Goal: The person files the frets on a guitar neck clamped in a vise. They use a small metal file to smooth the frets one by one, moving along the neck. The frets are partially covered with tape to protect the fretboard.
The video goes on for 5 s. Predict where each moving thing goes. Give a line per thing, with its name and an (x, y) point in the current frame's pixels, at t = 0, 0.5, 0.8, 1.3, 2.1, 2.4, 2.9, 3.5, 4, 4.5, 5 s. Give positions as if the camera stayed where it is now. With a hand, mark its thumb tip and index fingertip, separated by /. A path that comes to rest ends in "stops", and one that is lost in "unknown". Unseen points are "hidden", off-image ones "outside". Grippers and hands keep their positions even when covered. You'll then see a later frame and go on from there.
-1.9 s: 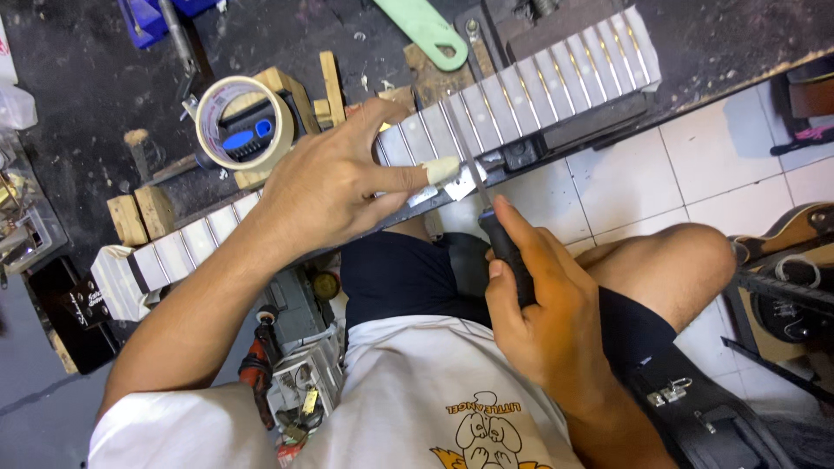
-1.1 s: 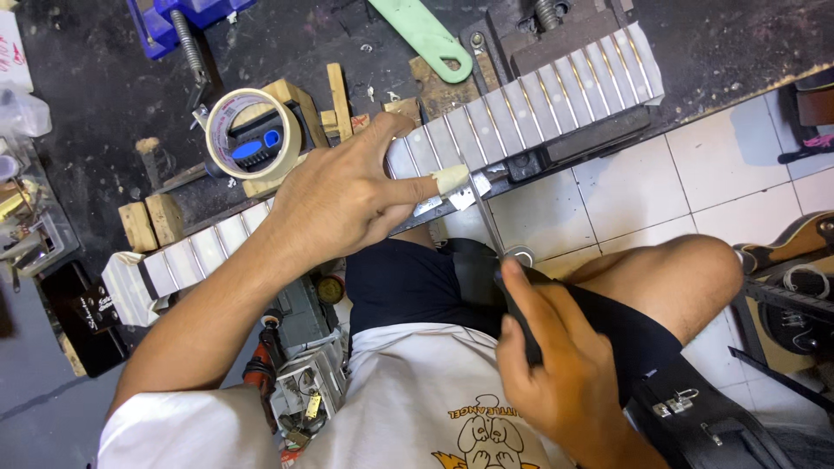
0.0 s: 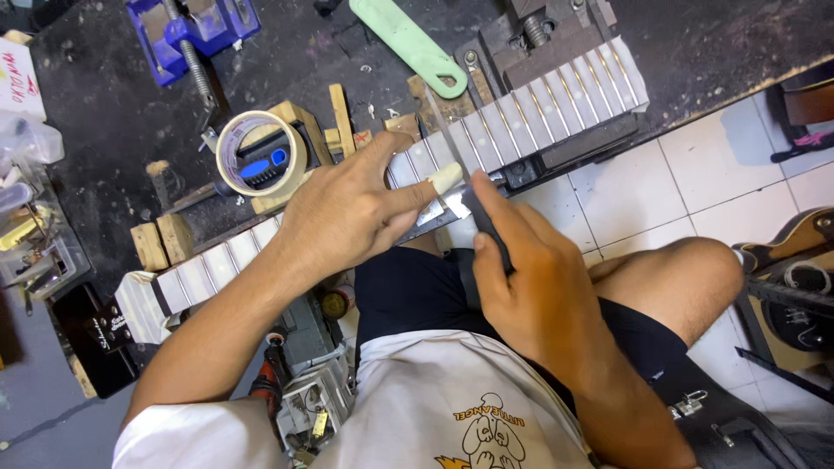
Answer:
small metal file with black and blue handle: (468, 184) (488, 241) (500, 260) (476, 211) (471, 201) (479, 229) (464, 185) (492, 251) (497, 258) (495, 252) (489, 244)
right hand: (485, 238)/(478, 172) (500, 301)/(489, 252) (511, 311)/(508, 273) (484, 268)/(484, 212) (484, 261)/(481, 201) (491, 289)/(489, 236) (471, 241)/(468, 177) (502, 308)/(501, 260) (511, 312)/(509, 271) (508, 304)/(507, 260) (502, 300)/(500, 255)

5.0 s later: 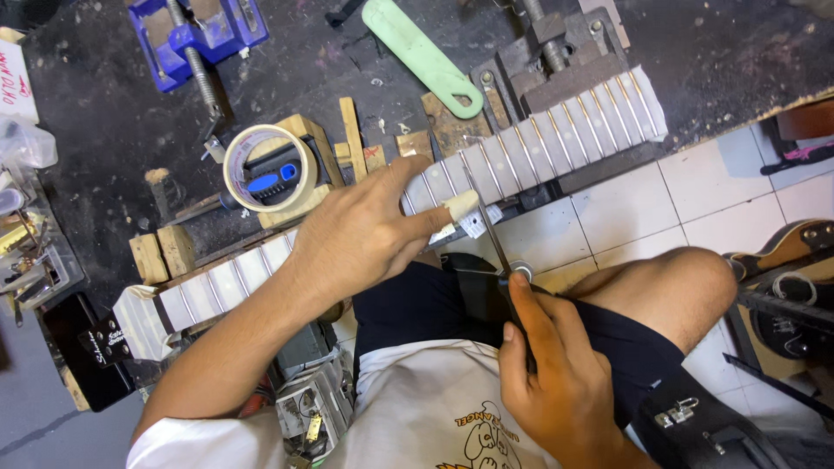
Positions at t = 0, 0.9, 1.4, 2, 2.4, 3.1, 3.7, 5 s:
small metal file with black and blue handle: (504, 267) (511, 273) (518, 285) (506, 268) (497, 237) (521, 292) (512, 251) (497, 227)
left hand: (422, 224)/(444, 206) (426, 217)/(465, 205) (432, 221)/(448, 205) (429, 224)/(448, 211) (437, 212)/(442, 207) (426, 223)/(459, 204) stops
right hand: (516, 324)/(517, 279) (521, 325)/(523, 282) (529, 333)/(531, 292) (521, 319)/(521, 277) (502, 282)/(504, 230) (535, 344)/(538, 301) (534, 304)/(534, 248) (506, 278)/(511, 221)

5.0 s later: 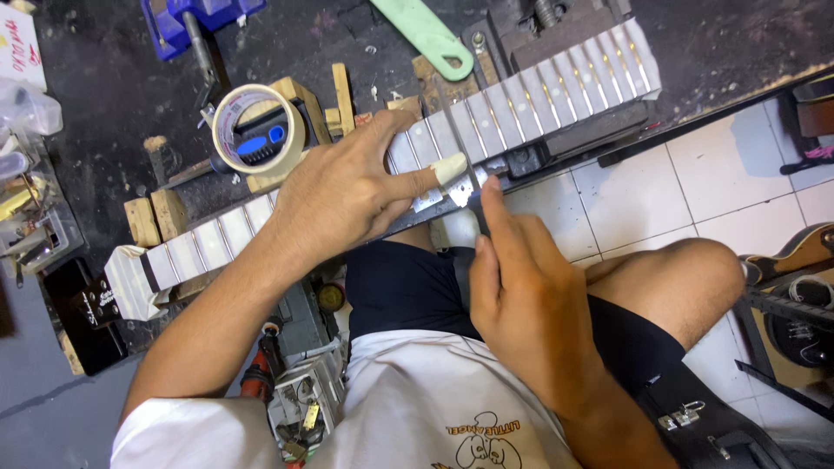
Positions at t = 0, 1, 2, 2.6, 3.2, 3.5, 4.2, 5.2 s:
small metal file with black and blue handle: (477, 189) (486, 222) (469, 171) (495, 226) (486, 227) (491, 194) (498, 252) (504, 252)
right hand: (486, 243)/(490, 181) (510, 281)/(503, 229) (496, 228)/(481, 159) (519, 286)/(515, 223) (505, 284)/(502, 225) (515, 250)/(509, 190) (524, 307)/(518, 249) (523, 309)/(519, 245)

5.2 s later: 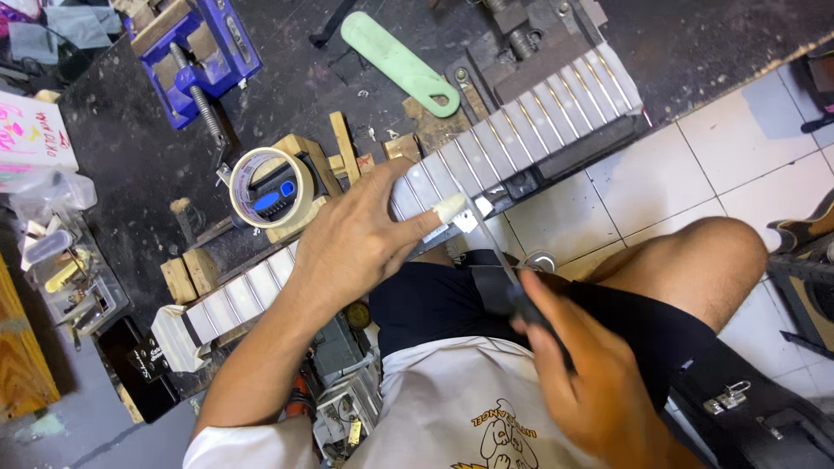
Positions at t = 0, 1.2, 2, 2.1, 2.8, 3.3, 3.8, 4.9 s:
small metal file with black and blue handle: (512, 280) (504, 274) (495, 244) (499, 260) (484, 220) (485, 231) (479, 213) (514, 282)
left hand: (419, 225)/(453, 202) (422, 226)/(433, 186) (423, 228)/(424, 196) (421, 232)/(431, 191) (420, 231)/(429, 193) (421, 231)/(429, 199) (429, 226)/(435, 207) (424, 232)/(436, 212)
right hand: (538, 333)/(526, 272) (532, 333)/(525, 267) (518, 293)/(507, 227) (526, 323)/(513, 255) (511, 275)/(497, 210) (512, 284)/(498, 221) (507, 264)/(497, 202) (551, 335)/(534, 277)

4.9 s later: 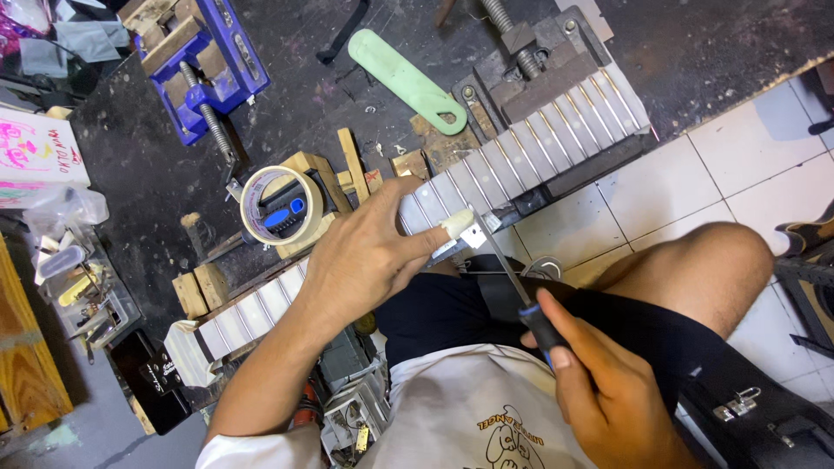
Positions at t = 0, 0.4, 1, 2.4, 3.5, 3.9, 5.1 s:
small metal file with black and blue handle: (525, 300) (519, 293) (503, 273) (476, 221) (472, 224) (497, 273) (484, 255)
left hand: (434, 248)/(446, 228) (435, 247)/(446, 228) (438, 249)/(444, 230) (424, 243)/(438, 217) (435, 243)/(431, 203) (425, 244)/(432, 219) (432, 248)/(439, 231)
right hand: (564, 353)/(546, 294) (556, 349)/(541, 286) (536, 327)/(516, 275) (490, 290)/(476, 225) (498, 302)/(475, 242) (523, 335)/(500, 284) (497, 308)/(483, 266)

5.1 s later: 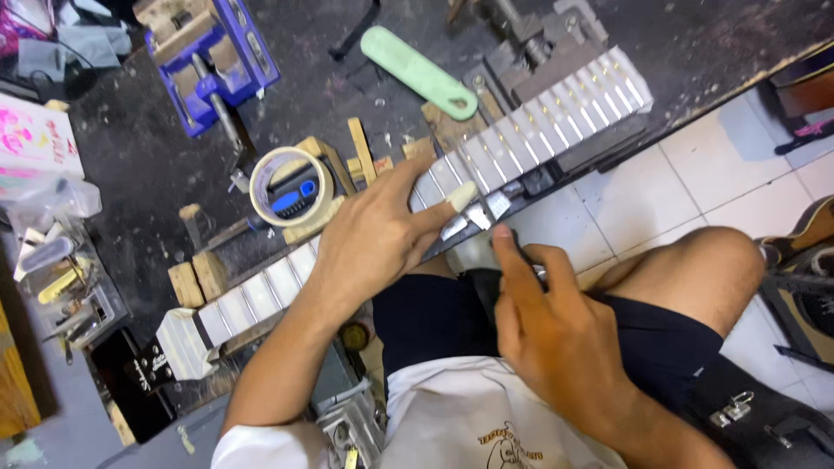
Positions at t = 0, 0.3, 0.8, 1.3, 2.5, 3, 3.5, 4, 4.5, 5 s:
small metal file with black and blue handle: (498, 224) (529, 267) (515, 250) (528, 270) (492, 204) (512, 244) (521, 230) (488, 192) (497, 205) (529, 257)
left hand: (442, 225)/(449, 209) (433, 226)/(469, 196) (436, 225)/(459, 202) (436, 227)/(459, 200) (436, 225)/(453, 206) (432, 227)/(463, 198) (439, 225)/(463, 201) (445, 222)/(460, 193) (443, 220)/(458, 194) (443, 217)/(469, 180)
right hand: (511, 278)/(498, 233) (546, 316)/(539, 277) (534, 304)/(521, 261) (558, 338)/(535, 282) (505, 270)/(493, 209) (524, 298)/(519, 249) (555, 274)/(541, 220) (514, 238)/(501, 182) (528, 253)/(514, 199) (561, 307)/(545, 254)

